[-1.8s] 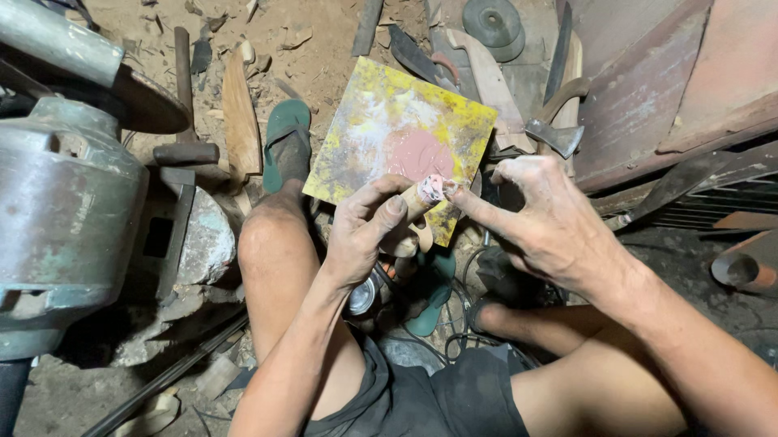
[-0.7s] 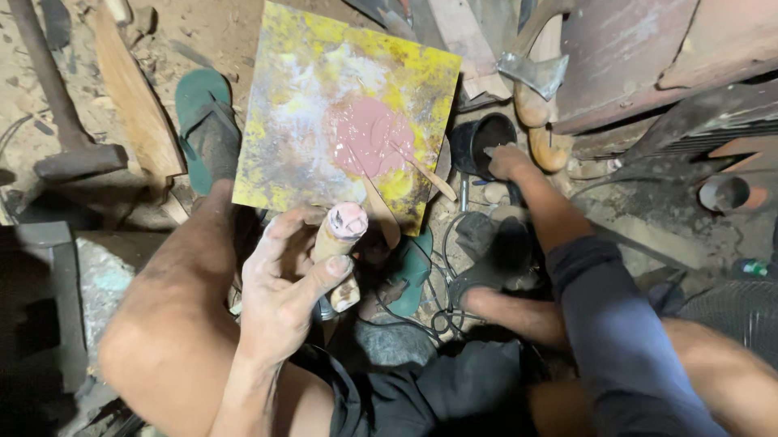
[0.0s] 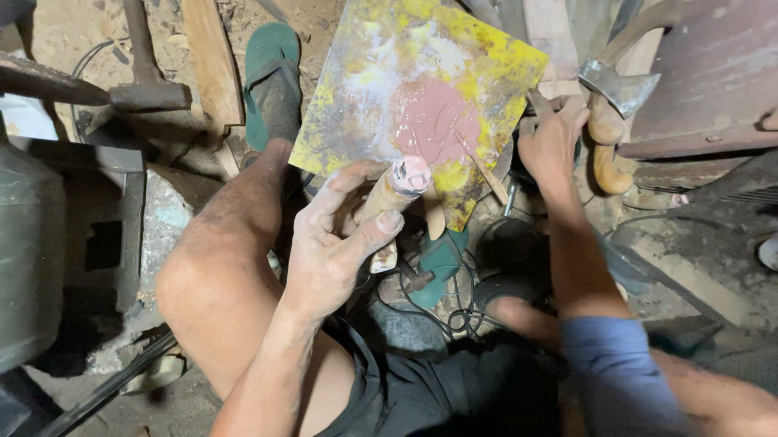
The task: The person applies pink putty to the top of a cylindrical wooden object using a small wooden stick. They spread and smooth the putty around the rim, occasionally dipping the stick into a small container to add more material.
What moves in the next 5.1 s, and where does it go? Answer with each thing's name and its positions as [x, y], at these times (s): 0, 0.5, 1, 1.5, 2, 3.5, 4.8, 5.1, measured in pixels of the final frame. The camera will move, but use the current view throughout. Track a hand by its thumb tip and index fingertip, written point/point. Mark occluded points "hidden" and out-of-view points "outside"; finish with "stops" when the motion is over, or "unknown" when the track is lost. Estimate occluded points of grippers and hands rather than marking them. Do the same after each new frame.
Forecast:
cylindrical wooden handle with metal ring: [387, 203] [362, 215] [357, 219] [372, 216] [371, 216] [439, 193] [419, 214] [422, 215]
thin wooden applicator stick: [483, 168] [477, 160] [490, 144] [468, 166] [484, 161] [522, 157] [506, 189] [490, 170]
left hand: [397, 221]/[389, 171] [370, 238]/[360, 183] [368, 241]/[361, 187] [381, 240]/[371, 185] [381, 240]/[371, 190] [447, 212]/[435, 171] [434, 229]/[406, 196] [435, 232]/[410, 199]
right hand: [533, 122]/[545, 91] [482, 178]/[498, 146] [491, 164]/[501, 147] [472, 179]/[473, 170] [490, 182]/[499, 166] [577, 213]/[569, 189] [521, 263]/[530, 236] [512, 253]/[518, 228]

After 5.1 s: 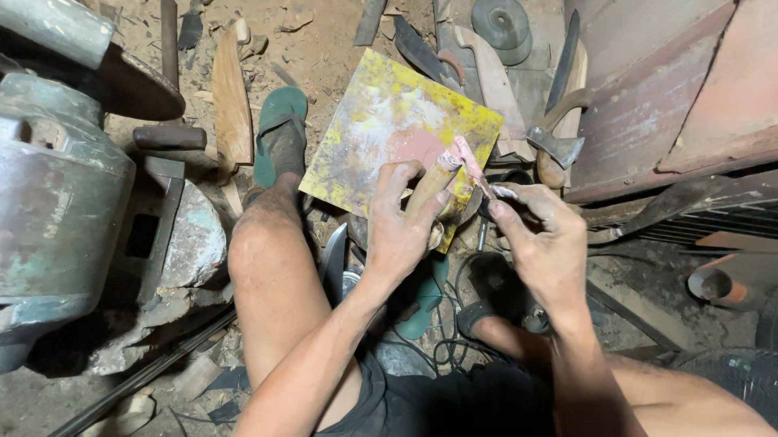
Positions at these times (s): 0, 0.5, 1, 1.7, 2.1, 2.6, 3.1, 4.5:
cylindrical wooden handle with metal ring: [432, 186] [423, 187] [400, 171] [424, 171] [431, 160] [464, 186] [448, 208] [445, 225]
thin wooden applicator stick: [475, 171] [481, 182] [477, 176] [443, 222] stops
left hand: [441, 198]/[423, 174] [434, 196]/[416, 174] [409, 174]/[390, 156] [424, 165]/[416, 144] [431, 165]/[430, 137] [467, 185]/[469, 138] [454, 223]/[451, 173] [441, 241]/[452, 207]
right hand: [497, 205]/[500, 190] [504, 213]/[507, 194] [491, 190]/[501, 178] [506, 183]/[508, 178] [515, 188]/[509, 175] [640, 116]/[662, 77] [490, 250]/[493, 180] [487, 278]/[473, 209]

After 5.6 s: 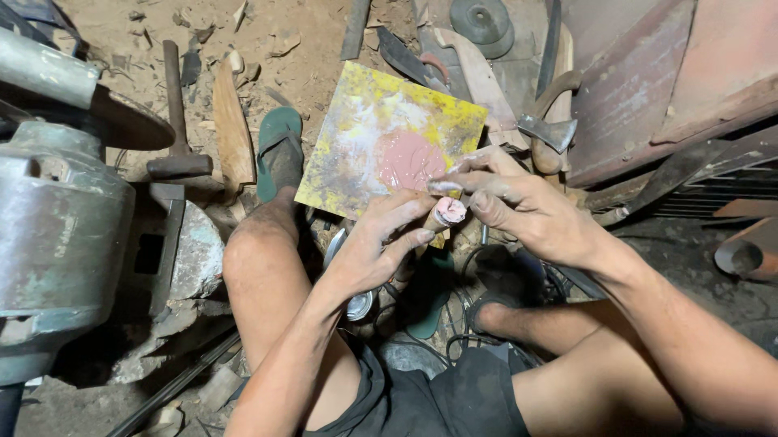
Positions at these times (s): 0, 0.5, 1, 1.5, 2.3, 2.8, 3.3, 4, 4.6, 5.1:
cylindrical wooden handle with metal ring: [439, 222] [424, 210] [419, 208] [403, 200] [407, 200] [410, 209] [411, 209] [408, 206] [411, 209] [414, 212]
left hand: [430, 236]/[437, 205] [419, 226]/[425, 193] [411, 225]/[416, 195] [403, 211]/[400, 177] [417, 220]/[402, 184] [423, 224]/[408, 191] [423, 228]/[410, 192] [416, 227]/[406, 195] stops
right hand: [476, 210]/[446, 192] [492, 217]/[470, 175] [461, 240]/[438, 196] [463, 238]/[458, 173] [440, 250]/[422, 193] [448, 236]/[431, 189] [453, 236]/[438, 188] [460, 249]/[450, 169] [445, 253]/[439, 176] [456, 255]/[445, 183]

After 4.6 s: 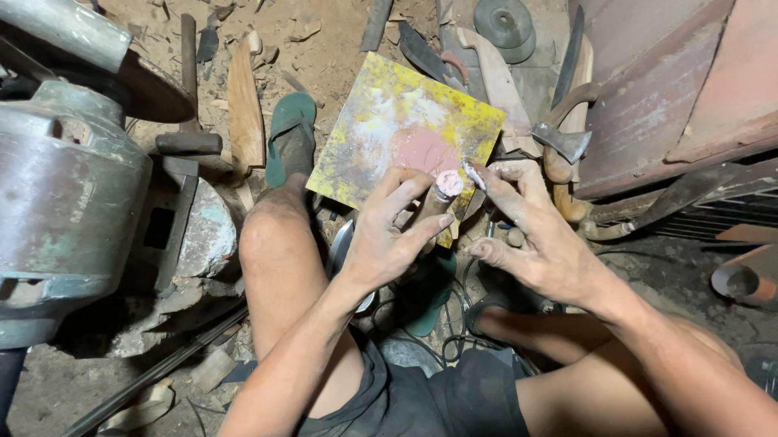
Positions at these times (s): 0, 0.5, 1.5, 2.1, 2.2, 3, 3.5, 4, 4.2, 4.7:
cylindrical wooden handle with metal ring: [438, 203] [440, 205] [442, 207] [441, 206] [441, 205] [438, 207] [431, 198] [421, 188] stops
thin wooden applicator stick: [453, 223] [453, 223] [453, 223] [453, 223] [453, 223] [453, 223] [453, 223] [450, 197] [453, 192] [468, 189]
left hand: [445, 221]/[434, 185] [440, 226]/[436, 184] [440, 227]/[436, 186] [440, 226]/[438, 185] [439, 226]/[437, 184] [431, 224]/[432, 187] [433, 219]/[430, 184] [423, 210]/[420, 173] stops
right hand: [473, 251]/[471, 170] [483, 253]/[476, 178] [483, 253]/[480, 175] [547, 181]/[548, 132] [543, 181]/[546, 132] [511, 194]/[511, 142] [492, 192]/[493, 158] [446, 214]/[465, 186] [459, 210]/[466, 190] [485, 211]/[481, 193]

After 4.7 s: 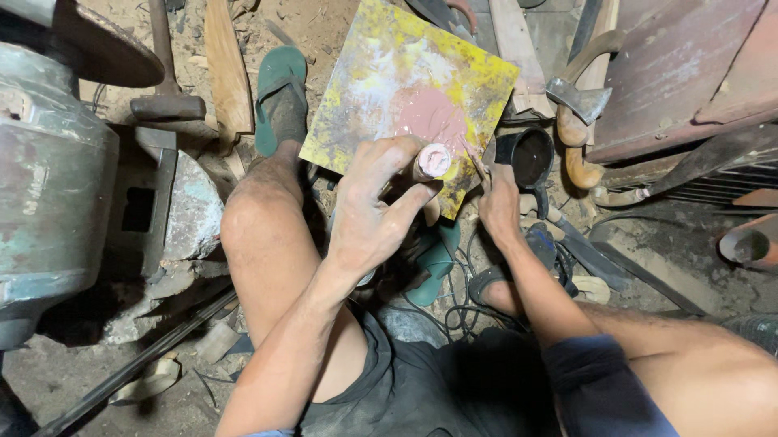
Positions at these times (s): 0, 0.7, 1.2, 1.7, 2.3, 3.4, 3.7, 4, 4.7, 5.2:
cylindrical wooden handle with metal ring: [424, 169] [420, 165] [419, 158] [431, 132] [454, 140] [453, 144] [439, 135] [427, 132] [416, 129] [433, 136]
thin wooden applicator stick: [475, 163] [453, 179] [472, 146] [506, 132] [519, 132] [507, 126] [492, 128] [483, 151] [458, 171] [495, 116]
left hand: [426, 192]/[421, 151] [425, 187]/[417, 147] [424, 180]/[417, 145] [442, 143]/[425, 110] [466, 148]/[447, 114] [465, 150]/[444, 115] [457, 141]/[437, 106] [444, 131]/[415, 92] [430, 129]/[407, 90] [445, 146]/[420, 110]
right hand: [491, 183]/[487, 163] [467, 189]/[468, 171] [485, 165]/[490, 160] [515, 153]/[515, 142] [520, 150]/[534, 126] [539, 158]/[535, 137] [526, 163]/[524, 150] [515, 167]/[505, 149] [471, 188]/[468, 177] [513, 148]/[524, 133]

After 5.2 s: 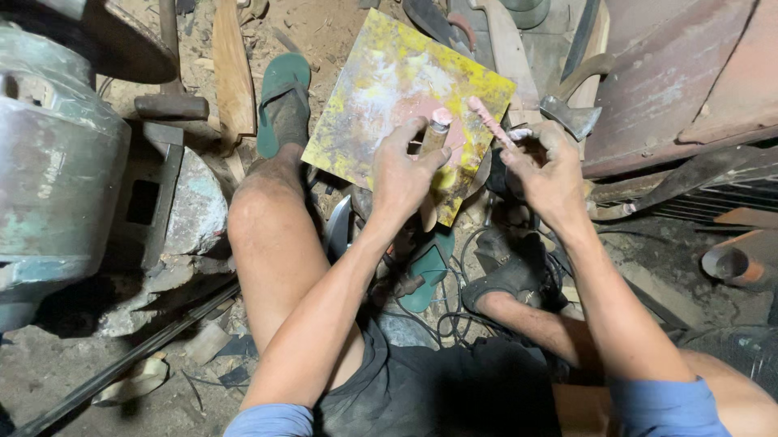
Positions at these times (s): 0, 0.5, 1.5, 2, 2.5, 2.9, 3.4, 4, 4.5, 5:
cylindrical wooden handle with metal ring: [433, 143] [433, 146] [444, 146] [455, 150] [453, 152] [441, 151] hidden hidden hidden hidden
thin wooden applicator stick: [492, 125] [472, 133] [462, 170] [461, 190] stops
left hand: [445, 152]/[421, 118] [449, 154]/[424, 122] [458, 148]/[435, 115] [472, 153]/[456, 128] [465, 164]/[444, 142] [458, 160]/[436, 137] outside [314, 182]/[297, 177] [310, 164]/[276, 181] [327, 156]/[287, 173]
right hand: [508, 156]/[519, 143] [508, 178]/[503, 143] [453, 168]/[463, 155] [499, 153]/[484, 132] [466, 186]/[479, 126] [506, 182]/[472, 144] [580, 240]/[552, 205] [597, 210]/[597, 171] [610, 206]/[599, 164] [604, 206]/[593, 163]

